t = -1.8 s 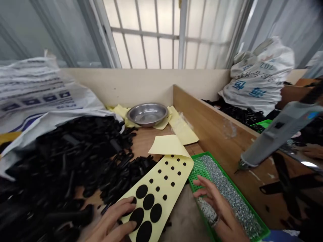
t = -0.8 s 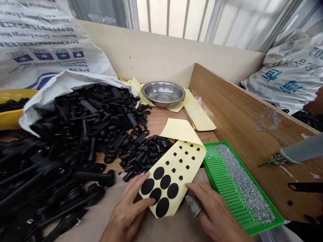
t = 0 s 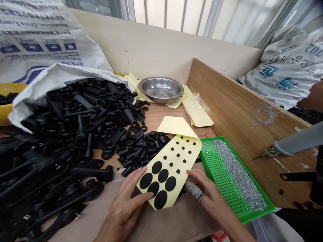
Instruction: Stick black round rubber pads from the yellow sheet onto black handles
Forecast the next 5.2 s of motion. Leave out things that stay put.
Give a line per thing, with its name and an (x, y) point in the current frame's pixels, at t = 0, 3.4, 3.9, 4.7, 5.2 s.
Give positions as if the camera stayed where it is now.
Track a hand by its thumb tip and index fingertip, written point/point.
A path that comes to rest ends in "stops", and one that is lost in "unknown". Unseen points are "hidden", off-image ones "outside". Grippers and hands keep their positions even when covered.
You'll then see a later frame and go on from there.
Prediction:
yellow backing sheet: (172, 165) outside outside (139, 219) (162, 204)
black round rubber pad: (157, 167) (157, 167) (157, 167) (157, 167) (186, 196)
right hand: (200, 198)/(184, 175) (181, 222)/(173, 215) (187, 225)/(175, 215) (202, 215)/(185, 195) (202, 214)/(186, 198)

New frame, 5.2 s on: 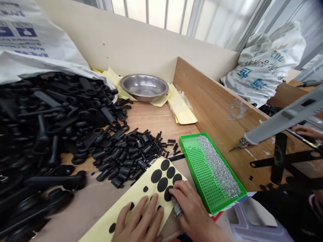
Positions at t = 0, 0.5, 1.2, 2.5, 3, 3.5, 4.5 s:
yellow backing sheet: (136, 205) (134, 206) (126, 211) (123, 227) stops
black plastic handle: hidden hidden hidden outside (119, 201) (124, 200) (122, 205)
black round rubber pad: (169, 193) (170, 191) (171, 191) hidden (135, 196) (142, 193) (141, 194)
left hand: (163, 224)/(163, 209) (171, 214)/(170, 197) (172, 213)/(171, 198) (41, 209)/(57, 191) (126, 194)/(133, 181) (129, 205)/(142, 178) (133, 201)/(141, 180)
right hand: (184, 209)/(168, 195) (188, 209)/(172, 197) (187, 202)/(174, 194) unknown

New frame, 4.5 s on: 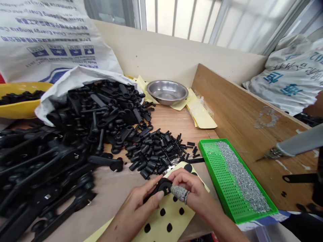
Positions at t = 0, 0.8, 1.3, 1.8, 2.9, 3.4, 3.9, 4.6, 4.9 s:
yellow backing sheet: (159, 216) (159, 216) (155, 206) (153, 204) (151, 210) (162, 207) stops
black plastic handle: (153, 192) (145, 195) hidden hidden hidden hidden hidden hidden hidden
black plastic handle: (104, 161) (104, 161) (104, 161) (104, 161) (104, 161) (101, 162) (113, 164) (156, 192) (156, 194)
black round rubber pad: (166, 188) (158, 190) hidden hidden hidden hidden hidden hidden hidden
black round rubber pad: (184, 185) (184, 185) (184, 185) (184, 185) (182, 198) (181, 199) (181, 199) (168, 189) (168, 189)
left hand: (161, 191)/(165, 175) (157, 188)/(158, 182) unknown
right hand: (173, 190)/(176, 192) (176, 185)/(169, 175) (163, 236)/(149, 224) (201, 200)/(189, 188) (196, 214)/(186, 208) unknown

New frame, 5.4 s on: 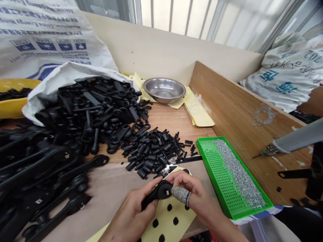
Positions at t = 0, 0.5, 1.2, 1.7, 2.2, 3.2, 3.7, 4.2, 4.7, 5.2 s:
yellow backing sheet: (161, 215) (161, 215) (161, 215) (153, 212) (152, 212) (152, 212) (152, 211) (154, 223) stops
black plastic handle: (153, 196) (152, 196) (147, 198) hidden hidden hidden hidden hidden hidden hidden
black plastic handle: (62, 216) (62, 216) (62, 216) (62, 216) (62, 216) (62, 216) (62, 216) (91, 214) (144, 200) (145, 199)
black round rubber pad: (166, 191) (164, 192) (159, 193) hidden hidden hidden hidden hidden hidden hidden
black round rubber pad: (174, 187) (174, 187) (174, 187) (174, 187) (174, 187) (174, 193) (173, 199) (165, 207) (156, 198) (157, 196)
left hand: (155, 202)/(165, 178) (159, 196)/(164, 181) (158, 191)/(158, 184) unknown
right hand: (171, 190)/(176, 194) (170, 190)/(176, 196) (175, 186)/(170, 177) outside/(156, 236) (190, 201)/(177, 191) (189, 200)/(181, 196) (183, 214)/(179, 204) (181, 215)/(181, 209) (166, 200)/(169, 200) (167, 196)/(171, 200)

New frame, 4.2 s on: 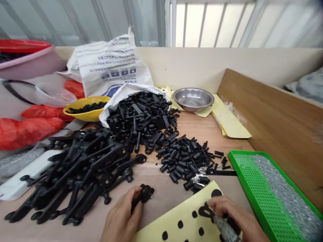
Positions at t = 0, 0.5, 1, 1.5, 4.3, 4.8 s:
yellow backing sheet: (182, 222) (182, 222) (182, 222) (182, 222) hidden outside
black plastic handle: (135, 201) (179, 201) (179, 201) (180, 200) outside hidden
black round rubber pad: (205, 211) (196, 200) (197, 198) (197, 198) outside hidden
left hand: (140, 202)/(142, 190) (182, 206)/(190, 191) (181, 204)/(188, 190) (179, 203)/(188, 190) outside outside
right hand: (217, 227)/(217, 221) (200, 207)/(204, 208) (202, 203)/(206, 208) (201, 203)/(205, 207) unknown

